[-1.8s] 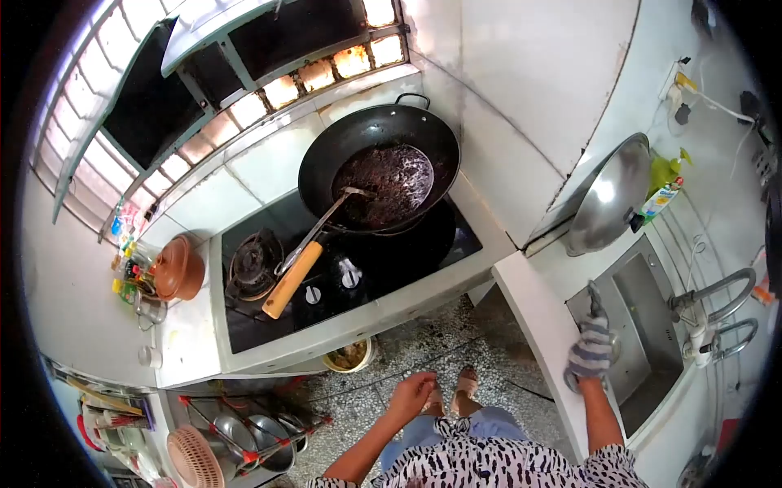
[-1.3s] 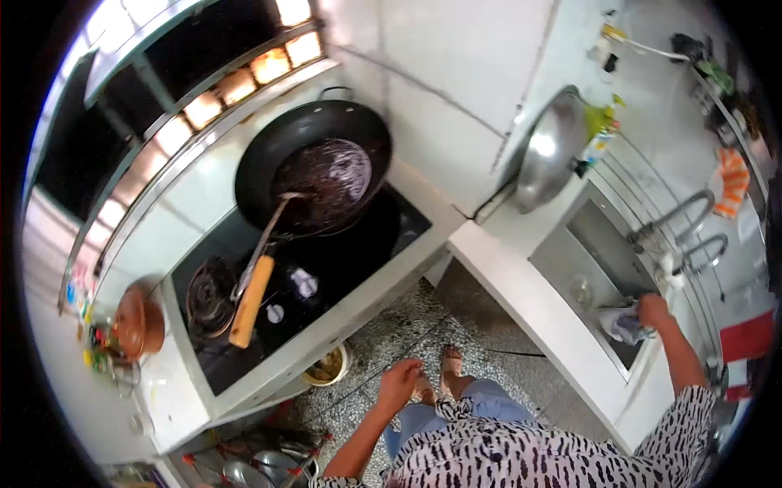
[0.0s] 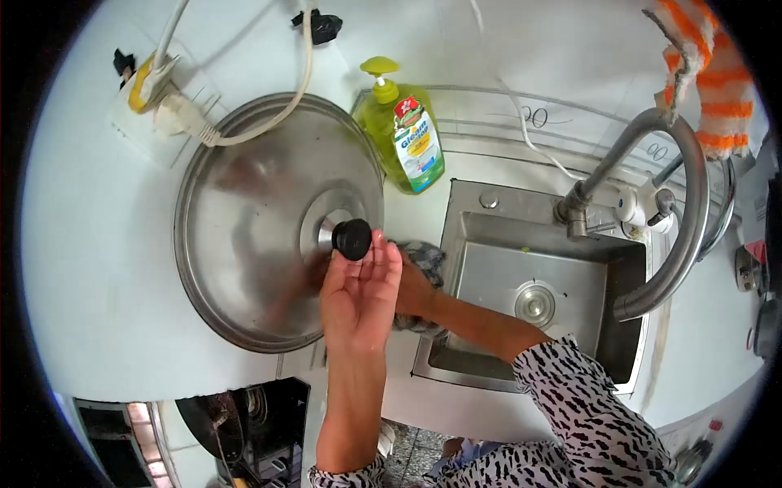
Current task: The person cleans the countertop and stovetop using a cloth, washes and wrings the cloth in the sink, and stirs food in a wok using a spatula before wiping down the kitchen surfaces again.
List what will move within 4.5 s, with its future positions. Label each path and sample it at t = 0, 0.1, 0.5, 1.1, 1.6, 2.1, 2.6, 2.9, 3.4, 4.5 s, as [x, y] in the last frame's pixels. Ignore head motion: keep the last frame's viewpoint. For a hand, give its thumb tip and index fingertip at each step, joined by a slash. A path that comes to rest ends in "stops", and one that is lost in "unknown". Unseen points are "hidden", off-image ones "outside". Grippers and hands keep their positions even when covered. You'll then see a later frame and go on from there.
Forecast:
grey striped cloth: [422, 278] [431, 257] [464, 200] [534, 252] [564, 257] [590, 262] [611, 265] [641, 297] [574, 386] [548, 341]
steel wok lid with black knob: [281, 223] [291, 231] [314, 249] [316, 237] [308, 250] [308, 250] [308, 250] [308, 250] [308, 250] [304, 262]
left hand: [337, 251]/[356, 238] [349, 257]/[363, 247] [363, 273]/[378, 266] [360, 259]/[383, 254] [375, 291]/[396, 282] [488, 304]/[487, 286] [381, 413]/[387, 386] [416, 417]/[424, 384] [386, 416]/[394, 386] [369, 282]/[383, 267]
right hand: [375, 296]/[365, 272] [388, 270]/[380, 246] [469, 193]/[477, 176] [545, 256]/[545, 248] [577, 224]/[580, 206] [584, 190]/[582, 178] [629, 273]/[633, 262] [657, 322]/[658, 314] [551, 421]/[548, 415] [551, 341]/[541, 330]

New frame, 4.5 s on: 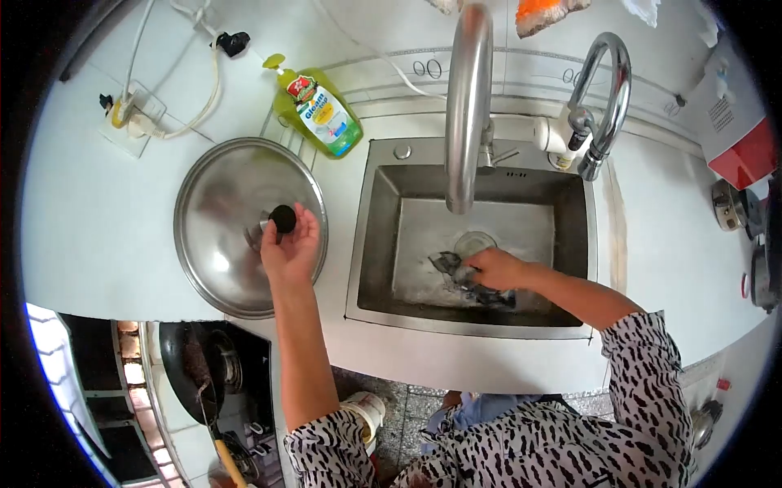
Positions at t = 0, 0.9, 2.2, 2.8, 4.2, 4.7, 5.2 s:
grey striped cloth: [470, 279] [507, 247] [486, 274] [479, 264] [471, 271] [470, 266] [469, 252]
steel wok lid with black knob: [250, 227] [257, 209] [344, 230] [263, 193] [259, 200] stops
left hand: [271, 220]/[284, 209] [285, 205]/[315, 203] [330, 225]/[352, 213] [273, 200]/[294, 197] [278, 178]/[301, 182] [272, 182]/[303, 186] [268, 189]/[312, 193]
right hand: [472, 280]/[463, 269] [502, 205]/[509, 203] [516, 262]/[524, 256] [496, 252]/[501, 244] [467, 244]/[476, 242] [465, 242]/[472, 239] [493, 213]/[491, 215]

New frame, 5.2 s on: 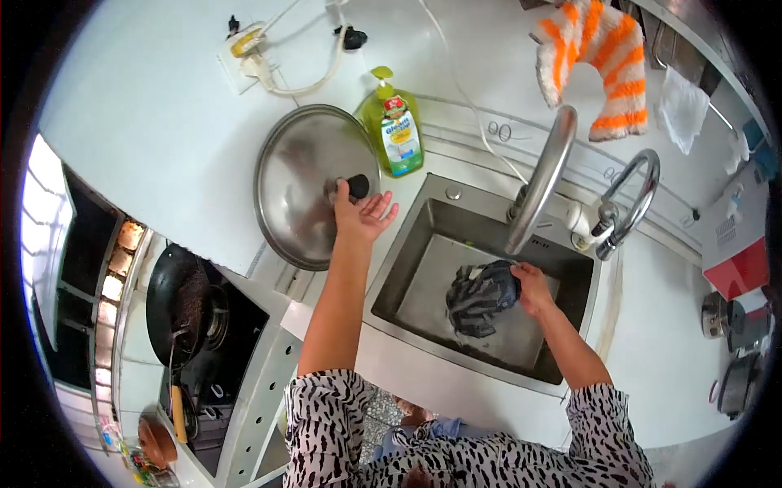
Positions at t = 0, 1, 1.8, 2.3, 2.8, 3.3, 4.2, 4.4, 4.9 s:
grey striped cloth: [481, 296] [509, 299] [547, 294] [526, 297] [528, 292] [544, 298] [565, 306] [554, 309] [462, 425]
left hand: [342, 180]/[372, 198] [488, 286]/[502, 287] [539, 258]/[552, 247] [538, 241]/[528, 234] [535, 300]/[529, 281] [568, 294]/[549, 308] [584, 302]/[562, 303] [585, 299]/[562, 305] [442, 434]/[429, 413]
right hand: [512, 269]/[510, 270] [528, 297]/[527, 276] [566, 298]/[528, 284] [534, 294]/[516, 291] [497, 322]/[513, 306] [513, 351]/[519, 345] [516, 333]/[514, 324] [533, 354]/[526, 347] [485, 404]/[470, 397]

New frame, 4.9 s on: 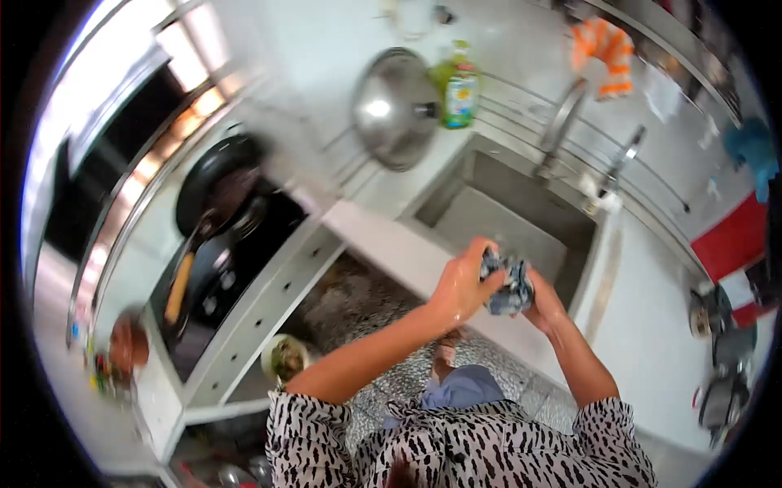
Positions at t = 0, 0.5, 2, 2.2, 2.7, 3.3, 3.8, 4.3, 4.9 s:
grey striped cloth: [507, 283] outside [194, 481] [170, 409] [157, 393] [155, 403] [139, 426] [156, 400] [142, 403]
left hand: [497, 272]/[487, 251] outside outside outside [179, 468]/[181, 463] [153, 452]/[151, 447] [138, 433]/[135, 425] [160, 405]/[150, 398] [149, 415]/[141, 412]
right hand: [526, 268]/[509, 271] outside [184, 471]/[179, 470] [171, 421]/[169, 417] [159, 408]/[158, 405] [159, 416]/[159, 412] [130, 421]/[132, 416] [164, 405]/[153, 396] [147, 413]/[140, 407]

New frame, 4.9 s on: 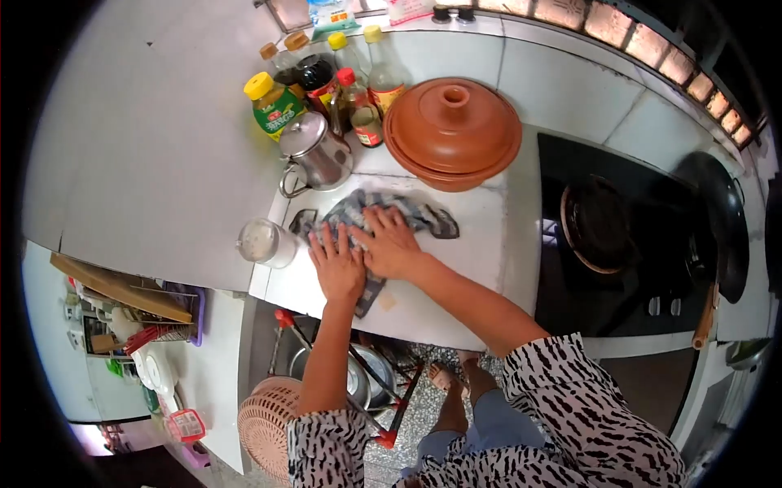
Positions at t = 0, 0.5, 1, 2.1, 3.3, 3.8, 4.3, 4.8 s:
grey striped cloth: [370, 226] [480, 260] [372, 244] [416, 226] [415, 284] [538, 136] [531, 279] [638, 344]
small clear cup: [266, 243] [266, 243] [266, 243] [267, 241] [264, 264] [274, 244] [272, 259] [272, 259]
left hand: [359, 250]/[343, 228] [484, 292]/[478, 263] [362, 268]/[352, 251] [268, 247]/[236, 218] [264, 270]/[244, 237] [281, 233]/[259, 201] [481, 299]/[482, 264] [457, 457]/[460, 446]
right hand: [368, 253]/[357, 228] [494, 297]/[487, 272] [372, 269]/[359, 251] [391, 252]/[387, 220] [421, 314]/[408, 295] [521, 153]/[522, 136] [507, 307]/[507, 291] [632, 360]/[632, 346]

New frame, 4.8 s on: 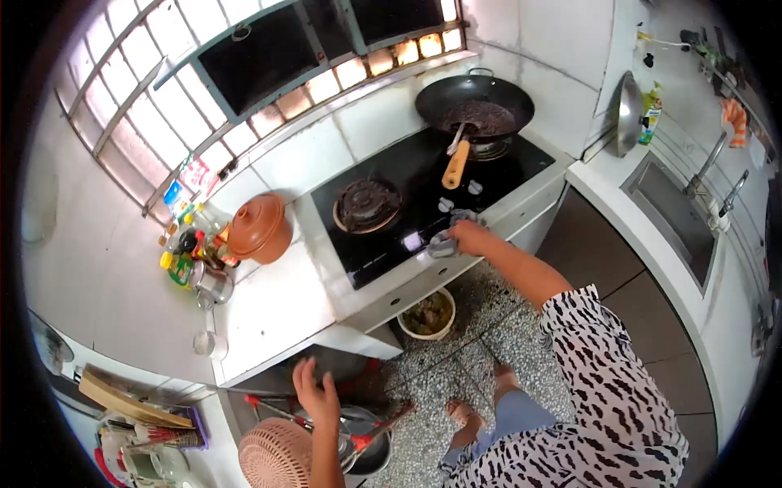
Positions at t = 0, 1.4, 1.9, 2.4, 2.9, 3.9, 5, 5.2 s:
grey striped cloth: [452, 235] [694, 208] [664, 244] [654, 245] [681, 221] [671, 224] [673, 216] [662, 238]
left hand: [328, 378]/[314, 363] [671, 183]/[674, 180] [642, 251]/[643, 250] [642, 221]/[632, 217] [674, 207]/[678, 220] [670, 211]/[672, 215] [662, 205]/[663, 206] [644, 219]/[646, 219]
right hand: [461, 248]/[451, 241] [715, 230]/[714, 225] [666, 274]/[664, 274] [669, 243]/[679, 245] [676, 205]/[677, 206] [674, 206]/[673, 208] [683, 232]/[683, 234] [677, 254]/[677, 253]

